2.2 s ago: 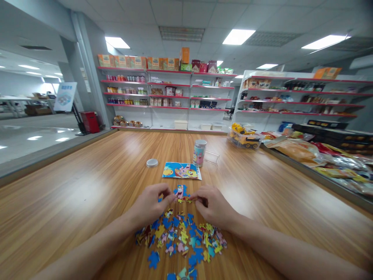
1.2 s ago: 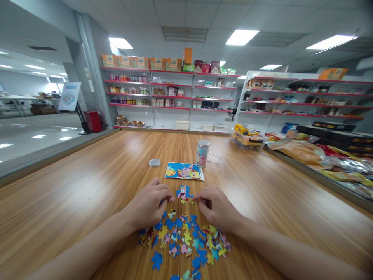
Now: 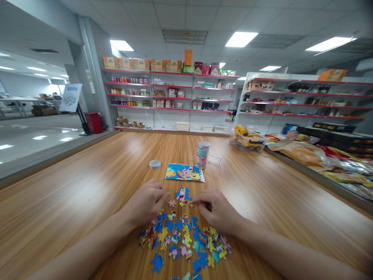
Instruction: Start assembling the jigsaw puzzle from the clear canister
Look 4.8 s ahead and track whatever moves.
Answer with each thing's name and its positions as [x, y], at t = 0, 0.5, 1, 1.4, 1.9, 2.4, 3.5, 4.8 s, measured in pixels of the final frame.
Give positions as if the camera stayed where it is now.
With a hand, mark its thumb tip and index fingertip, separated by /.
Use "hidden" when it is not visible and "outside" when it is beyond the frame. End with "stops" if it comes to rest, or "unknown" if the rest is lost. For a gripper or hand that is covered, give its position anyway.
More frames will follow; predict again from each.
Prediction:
left hand: [169, 191]/[164, 204] [134, 161]/[141, 168] [146, 155]/[148, 165] [174, 189]/[171, 190] [175, 208]/[172, 202] [175, 208]/[174, 203] [179, 204]/[176, 198] [174, 198]/[180, 199]

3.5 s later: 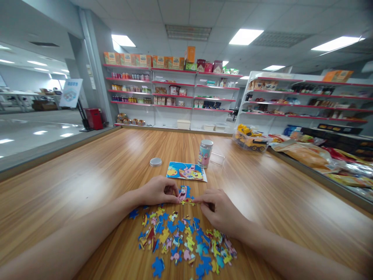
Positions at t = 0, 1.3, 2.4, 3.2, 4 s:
left hand: [181, 204]/[177, 198] [175, 197]/[182, 199] [175, 180]/[170, 192] [176, 177]/[173, 185] [160, 176]/[157, 173]

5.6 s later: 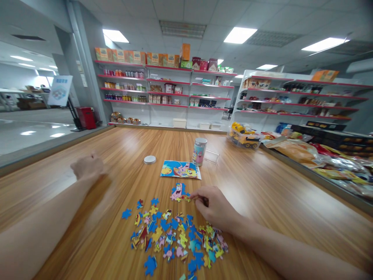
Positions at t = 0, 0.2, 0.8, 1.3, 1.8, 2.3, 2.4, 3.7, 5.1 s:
right hand: [199, 201]/[190, 201] [199, 201]/[190, 201] [199, 201]/[191, 202] [198, 200]/[191, 203] [198, 202]/[190, 203] [198, 202]/[190, 204] [198, 203]/[190, 205] [198, 223]/[192, 227] [207, 232]/[194, 232]

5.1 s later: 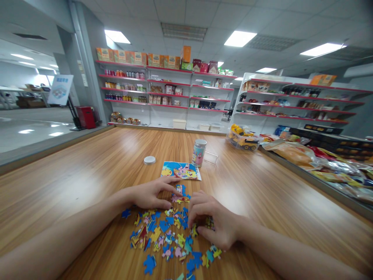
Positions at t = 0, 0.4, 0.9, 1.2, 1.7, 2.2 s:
yellow jigsaw piece: [194, 231] [194, 232] [192, 229] [191, 224] [189, 205] [194, 200]
right hand: [205, 233]/[192, 232] [206, 235]/[194, 234] [202, 230]/[193, 227] [198, 227]/[194, 224] [194, 207]/[187, 201] [199, 197]/[194, 199]

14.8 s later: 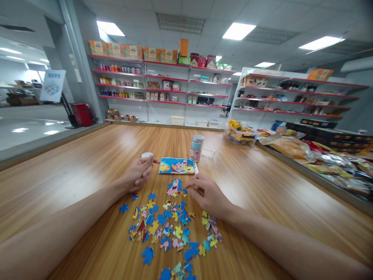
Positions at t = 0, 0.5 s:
left hand: [155, 158]/[159, 164] [158, 190]/[146, 180]

